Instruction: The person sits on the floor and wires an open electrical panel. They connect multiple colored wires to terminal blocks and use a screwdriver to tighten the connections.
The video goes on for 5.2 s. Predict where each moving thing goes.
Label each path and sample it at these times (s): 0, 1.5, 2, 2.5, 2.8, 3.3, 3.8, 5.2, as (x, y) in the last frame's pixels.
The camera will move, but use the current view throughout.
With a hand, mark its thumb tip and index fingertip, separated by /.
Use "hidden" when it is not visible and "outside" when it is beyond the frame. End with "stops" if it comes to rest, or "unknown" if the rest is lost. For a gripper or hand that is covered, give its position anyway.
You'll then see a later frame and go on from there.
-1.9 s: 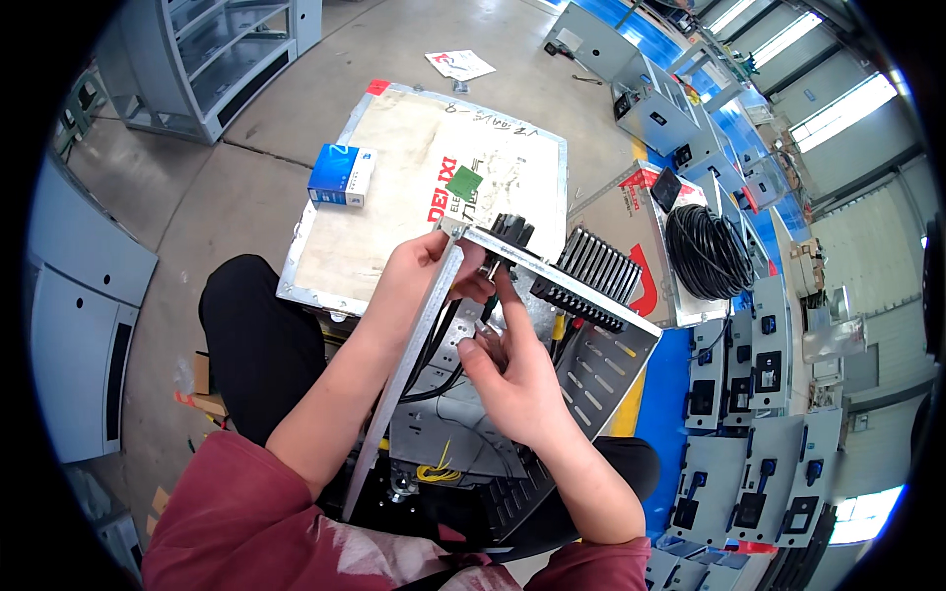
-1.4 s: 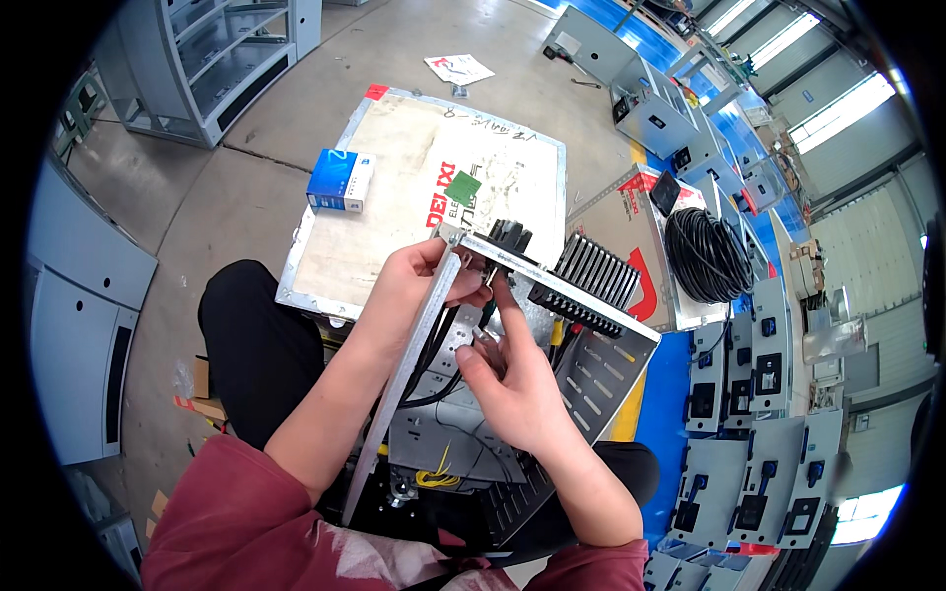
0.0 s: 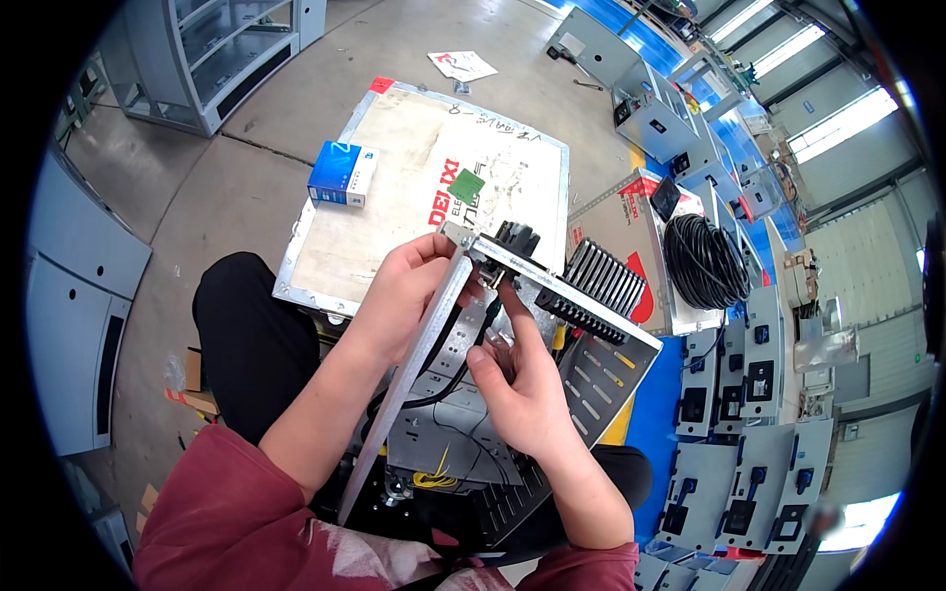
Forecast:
open metal electrical panel chassis: (488, 390) (488, 390) (487, 391) (488, 394) (487, 392) (486, 392) (483, 393) (469, 398)
black cable with yellow sleeve: hidden hidden hidden (433, 353) (436, 341) (442, 321) hidden (454, 327)
left hand: (467, 255)/(475, 254) (487, 272)/(485, 273) (442, 240)/(461, 247) (469, 284)/(462, 266) (462, 292)/(457, 281) (466, 308)/(458, 296) (444, 302)/(438, 288) (464, 325)/(461, 316)
right hand: (473, 356)/(507, 287) (471, 359)/(502, 295) (471, 360)/(501, 296) (470, 360)/(502, 294) (471, 360)/(501, 296) (475, 362)/(505, 293) (470, 366)/(496, 298) (466, 376)/(500, 297)

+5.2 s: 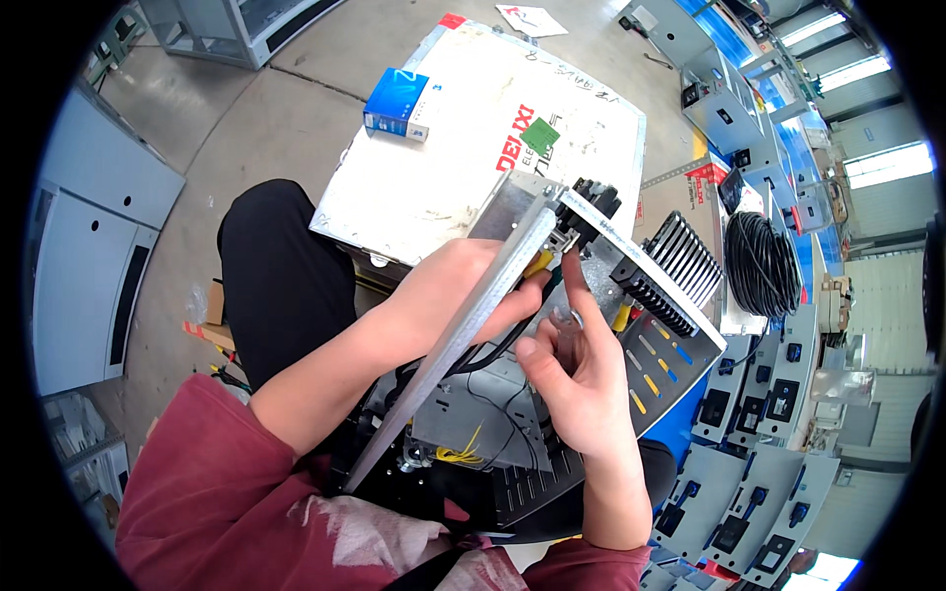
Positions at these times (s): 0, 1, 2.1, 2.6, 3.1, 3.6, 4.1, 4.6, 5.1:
open metal electrical panel chassis: (517, 369) (526, 370) (526, 370) (526, 370) (526, 370) (526, 370) (540, 368) stops
black cable with yellow sleeve: (520, 288) (507, 311) stops
silver bolts: (563, 321) (566, 324) (550, 329) (603, 330) (577, 340) (563, 345) (574, 313) (557, 325) (553, 332)
silver nut and washers: hidden (434, 277) (422, 295) (425, 301) (412, 260) hidden hidden hidden (464, 247)
left hand: (528, 288)/(525, 276) (424, 286)/(458, 237) (410, 249)/(473, 238) (431, 260)/(466, 239) (417, 255)/(422, 256) (455, 254)/(470, 250) (545, 210)/(539, 225) (547, 217)/(548, 222) (466, 237)/(486, 209)
right hand: (523, 347)/(570, 261) (540, 334)/(545, 309) (512, 332)/(500, 292) (556, 323)/(554, 310) (547, 340)/(543, 328) (540, 344)/(535, 335) (547, 318)/(583, 252) (537, 329)/(576, 256) (533, 337)/(576, 261)

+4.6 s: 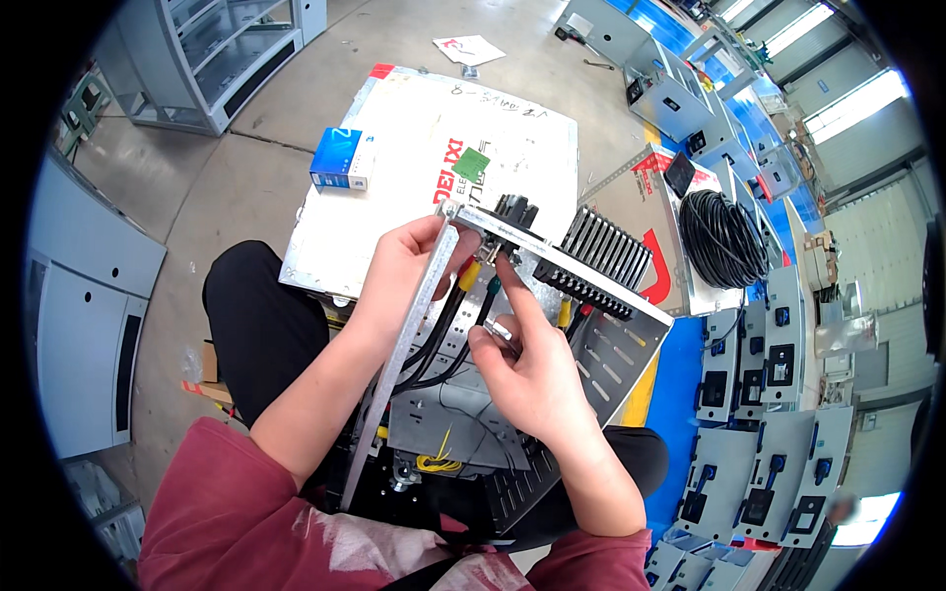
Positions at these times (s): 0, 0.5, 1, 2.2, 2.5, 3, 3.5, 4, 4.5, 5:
silver bolts: (498, 331) (495, 338) (502, 340) (486, 334) (486, 338) (492, 343) (491, 357) (493, 356) (494, 356) (494, 341)
silver nut and washers: hidden (407, 276) (393, 272) hidden hidden (387, 265) hidden hidden hidden hidden
left hand: (472, 237)/(475, 241) (405, 267)/(421, 240) (396, 276)/(421, 254) (472, 231)/(482, 236) (478, 242)/(480, 237) (401, 263)/(414, 242) (386, 271)/(381, 216) (400, 288)/(408, 271) (418, 274)/(422, 237) (451, 252)/(458, 244)
right hand: (478, 337)/(506, 267) (476, 345)/(508, 271) (479, 345)/(517, 270) (472, 344)/(505, 269) (471, 347)/(503, 271) (472, 350)/(493, 303) (471, 356)/(502, 293) (472, 359)/(502, 295) (473, 357)/(502, 293) (474, 347)/(513, 275)

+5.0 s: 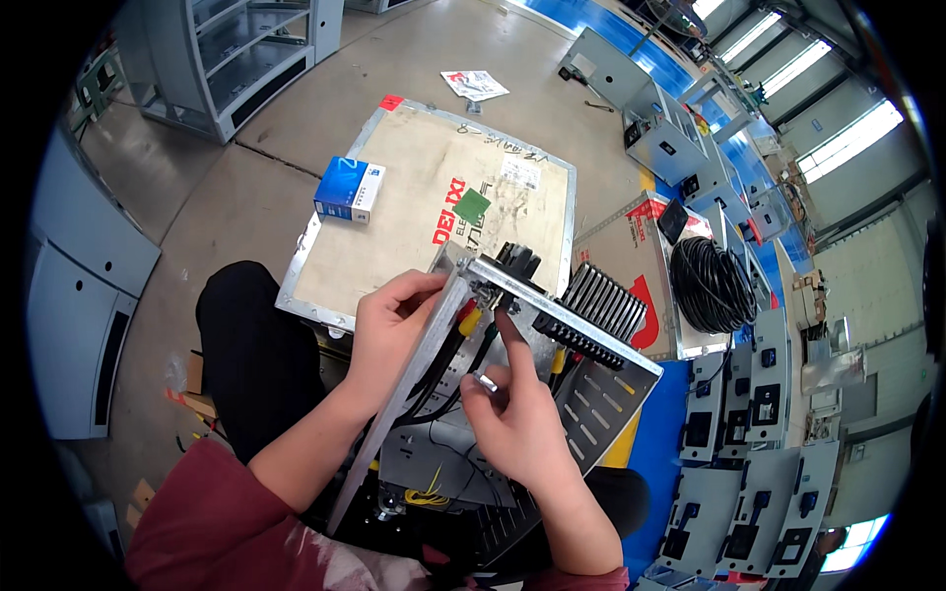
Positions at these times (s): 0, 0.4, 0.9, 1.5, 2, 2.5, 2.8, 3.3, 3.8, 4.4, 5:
open metal electrical panel chassis: (480, 414) (486, 411) (491, 411) (489, 411) (467, 407) (460, 422) (461, 422) (464, 413) (465, 412) (465, 425) (462, 412)
silver bolts: (486, 384) (483, 376) (474, 379) (474, 374) (494, 376) (526, 375) (527, 374) (517, 373) (518, 373) (530, 373) (518, 374)
left hand: (449, 296)/(456, 288) (470, 286)/(473, 279) (475, 291)/(476, 273) (477, 285)/(476, 260) (483, 281)/(481, 261) (488, 296)/(493, 278) (496, 291)/(497, 281) (483, 289)/(493, 276) (482, 295)/(491, 279) (493, 285)/(481, 288) (490, 302)/(493, 290)
right hand: (467, 389)/(508, 321) (464, 384)/(504, 315) (465, 394)/(501, 314) (466, 387)/(499, 315) (477, 379)/(507, 310) (497, 376)/(525, 311) (496, 370)/(531, 307) (491, 374)/(524, 305) (490, 374)/(524, 306) (501, 375)/(534, 311) (489, 375)/(524, 308)

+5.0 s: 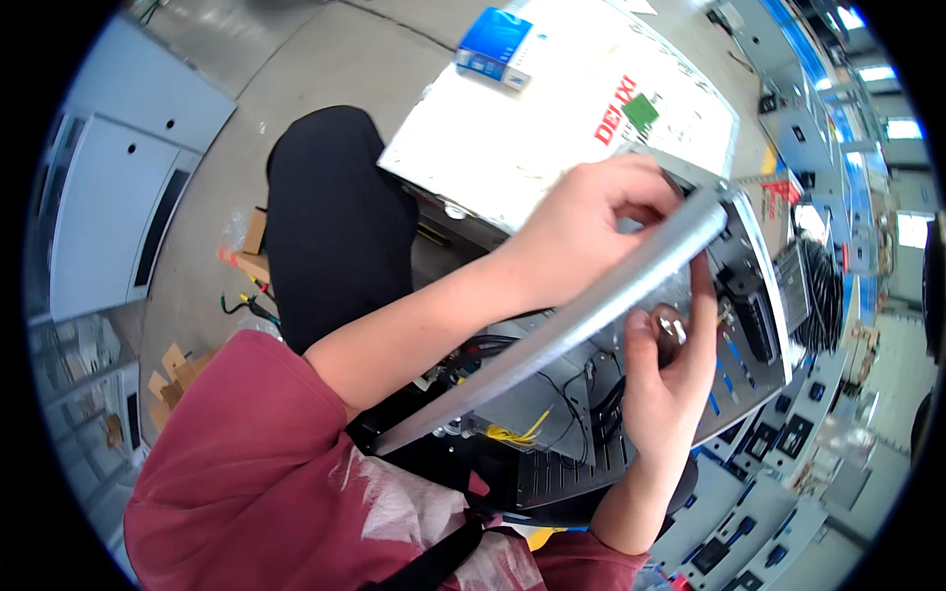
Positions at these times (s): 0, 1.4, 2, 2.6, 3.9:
open metal electrical panel chassis: (594, 352) (617, 352) (621, 357) (622, 359) (585, 339)
silver bolts: (670, 328) (644, 311) (633, 306) (633, 307) (586, 329)
left hand: (686, 237)/(687, 223) (678, 221)/(674, 207) (667, 213)/(668, 201) (679, 212)/(675, 205) (491, 281)/(483, 284)
right hand: (639, 318)/(697, 253) (622, 319)/(676, 248) (616, 322)/(672, 246) (617, 322)/(672, 248) (563, 336)/(585, 365)

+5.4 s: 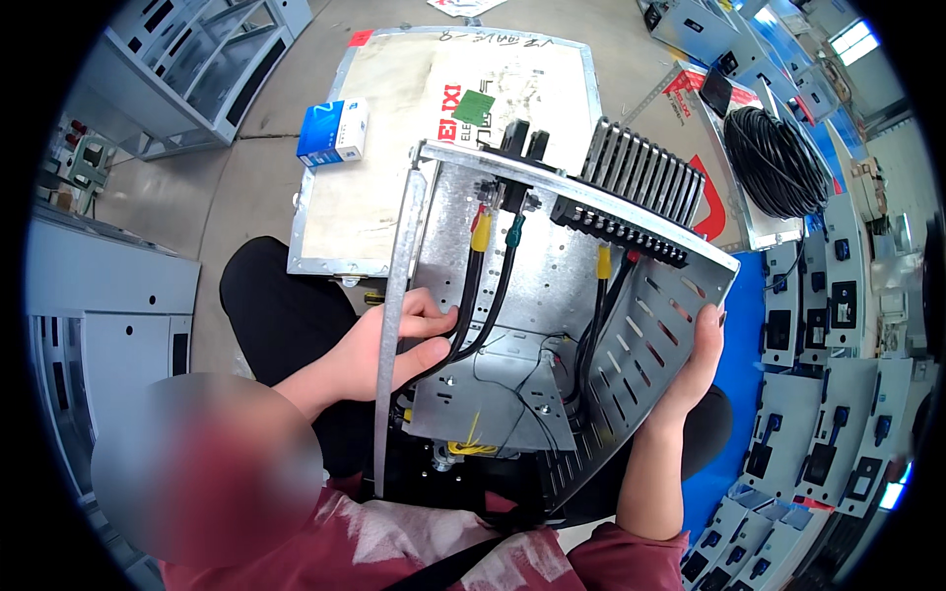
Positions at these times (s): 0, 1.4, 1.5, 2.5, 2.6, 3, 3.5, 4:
open metal electrical panel chassis: (529, 332) (531, 336) (531, 335) (513, 345) (514, 345) (513, 343) (509, 349) (524, 343)
silver bolts: hidden hidden hidden hidden hidden (737, 343) (521, 278) (503, 296)
left hand: (446, 352)/(456, 328) (457, 341)/(442, 312) (454, 334)/(439, 308) (403, 410)/(409, 402) (403, 407)/(411, 402) (414, 310)/(411, 343) (491, 185)/(491, 209) (493, 184)/(497, 187)
right hand: (710, 307)/(691, 275) (709, 305)/(690, 265) (708, 305)/(691, 264) (707, 296)/(700, 283) (708, 296)/(701, 282) (709, 312)/(733, 293) (503, 297)/(538, 218) (479, 311)/(529, 208)

